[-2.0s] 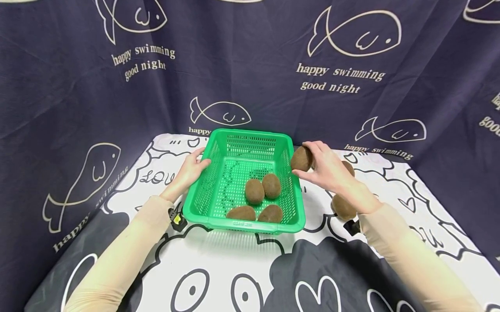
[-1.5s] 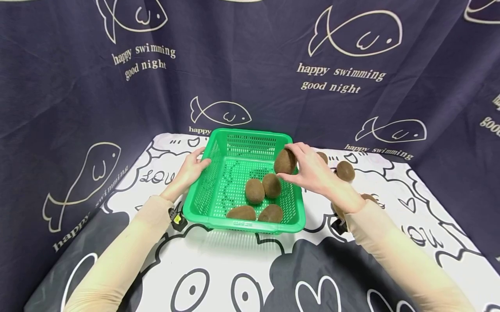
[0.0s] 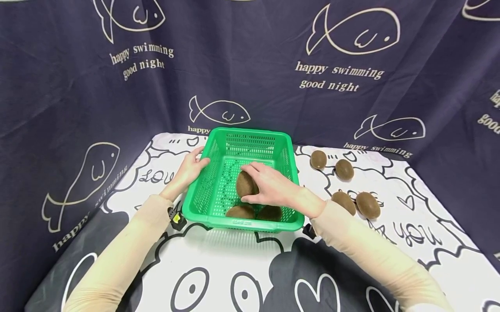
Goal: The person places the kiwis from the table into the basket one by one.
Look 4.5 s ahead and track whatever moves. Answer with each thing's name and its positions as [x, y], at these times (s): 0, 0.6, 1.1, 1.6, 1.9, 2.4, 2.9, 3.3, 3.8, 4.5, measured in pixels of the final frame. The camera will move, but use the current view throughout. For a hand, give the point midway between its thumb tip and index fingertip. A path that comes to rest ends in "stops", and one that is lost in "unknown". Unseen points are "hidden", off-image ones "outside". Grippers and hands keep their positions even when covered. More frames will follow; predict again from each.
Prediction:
brown kiwi: [246, 185] [223, 200] stops
brown kiwi: [343, 203] [343, 203] [343, 203] [343, 203] [344, 205] [343, 206] [340, 205] [337, 197] [336, 175] [323, 171]
right hand: [245, 184] [257, 178] [313, 176] [345, 198] [344, 209] [341, 207] [342, 206] [337, 197] [338, 174] [325, 170]

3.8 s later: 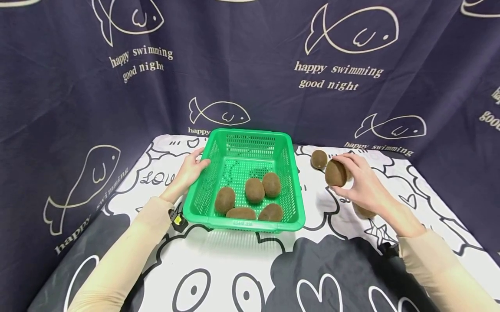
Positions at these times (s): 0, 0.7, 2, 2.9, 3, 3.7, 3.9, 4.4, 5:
brown kiwi: [336, 174] [322, 171] [271, 180] [249, 188] [247, 191] [242, 194] stops
right hand: [339, 174] [325, 170] [272, 180] [247, 189] [247, 188] [311, 168] [338, 170] [363, 195] [364, 207]

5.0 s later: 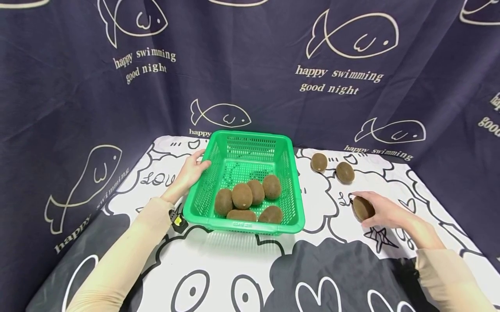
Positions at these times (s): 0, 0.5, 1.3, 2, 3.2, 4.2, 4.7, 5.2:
brown kiwi: [363, 209] [362, 207] [350, 176] [335, 172] [296, 170] [273, 185] [268, 193] [268, 193]
right hand: [363, 210] [363, 206] [352, 176] [337, 172] [296, 169] [272, 185] [303, 156] [344, 168]

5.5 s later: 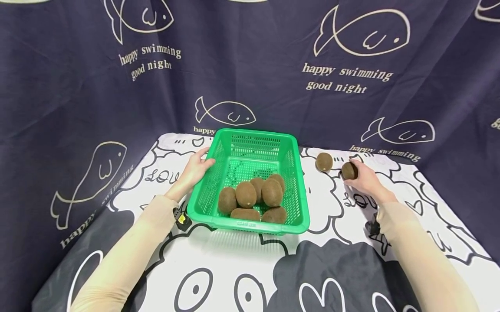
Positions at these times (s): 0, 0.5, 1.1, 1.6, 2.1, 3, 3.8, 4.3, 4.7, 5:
brown kiwi: [349, 172] [349, 172] [352, 173] [352, 170] [348, 161] [332, 155] [313, 157] [301, 160] [291, 161] [280, 161]
right hand: [353, 171] [354, 171] [356, 172] [356, 169] [351, 161] [335, 156] [316, 158] [303, 160] [292, 160] [281, 161]

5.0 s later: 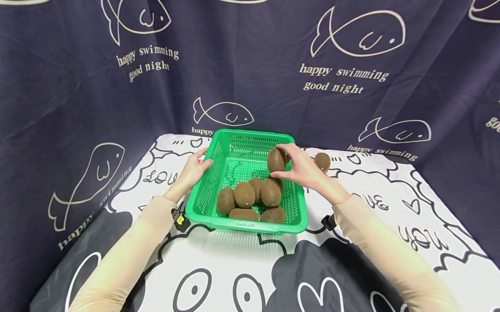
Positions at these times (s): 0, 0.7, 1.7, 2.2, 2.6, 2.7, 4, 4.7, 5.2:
brown kiwi: [277, 160] [267, 163] [235, 173] stops
brown kiwi: [322, 162] [322, 162] [322, 162] [322, 162] [324, 164] [324, 163] [323, 151] [306, 150] [287, 152]
right hand: [279, 161] [269, 162] [325, 159] [326, 161] [330, 163] [329, 163] [327, 152] [310, 150] [289, 153]

